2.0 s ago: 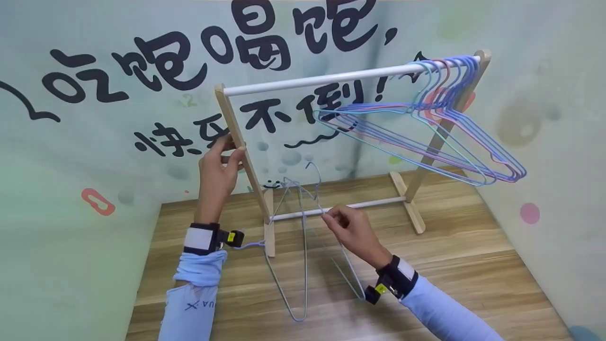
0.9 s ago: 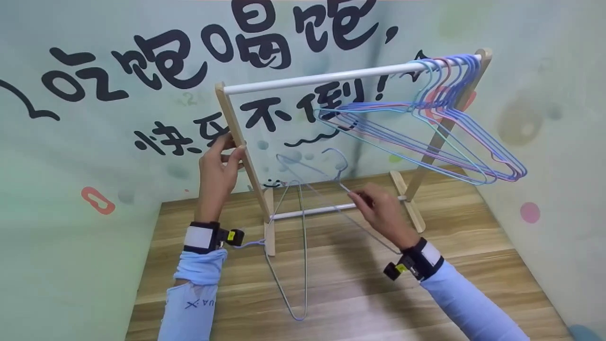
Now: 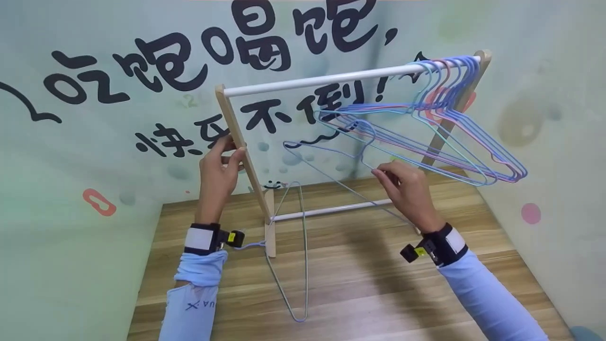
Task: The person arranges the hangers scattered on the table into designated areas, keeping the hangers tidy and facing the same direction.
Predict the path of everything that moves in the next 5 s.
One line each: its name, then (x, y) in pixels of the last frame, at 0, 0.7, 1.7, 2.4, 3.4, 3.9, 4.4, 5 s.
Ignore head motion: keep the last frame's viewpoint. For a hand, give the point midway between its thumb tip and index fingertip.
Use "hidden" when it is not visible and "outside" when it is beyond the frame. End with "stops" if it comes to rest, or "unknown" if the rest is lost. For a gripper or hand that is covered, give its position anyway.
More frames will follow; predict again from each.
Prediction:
light blue wire hanger: (356, 178) (368, 157) (386, 130) (388, 138) stops
right hand: (373, 167) (389, 146) (409, 118) (405, 123) (412, 125) (377, 156) (331, 194) (293, 239)

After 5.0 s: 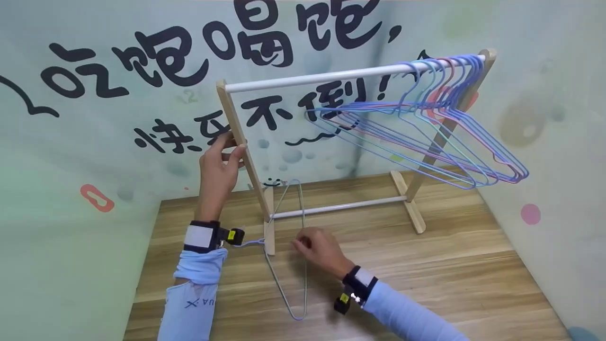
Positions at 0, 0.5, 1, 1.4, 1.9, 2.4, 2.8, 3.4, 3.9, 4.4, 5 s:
light blue wire hanger: (288, 248) (288, 248) (288, 248) (288, 248) (288, 248) (288, 247) (291, 247) (297, 245) (300, 242) (301, 238) (303, 235)
right hand: (292, 237) (279, 252) (272, 256) (267, 261) (266, 258) (268, 256) (271, 256) (282, 253) (286, 247) (291, 238) (299, 230)

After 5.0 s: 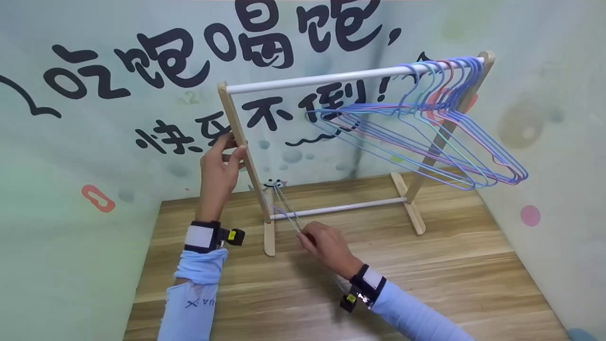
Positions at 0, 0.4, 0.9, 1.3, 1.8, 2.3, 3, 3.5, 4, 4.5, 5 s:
light blue wire hanger: (303, 235) (308, 231) (317, 217) (325, 202) (334, 178) (344, 162) (359, 149) (374, 137) (383, 136) (379, 145) (382, 145)
right hand: (299, 230) (308, 223) (322, 208) (336, 191) (350, 170) (365, 155) (379, 142) (397, 131) (407, 126) (402, 133) (405, 134)

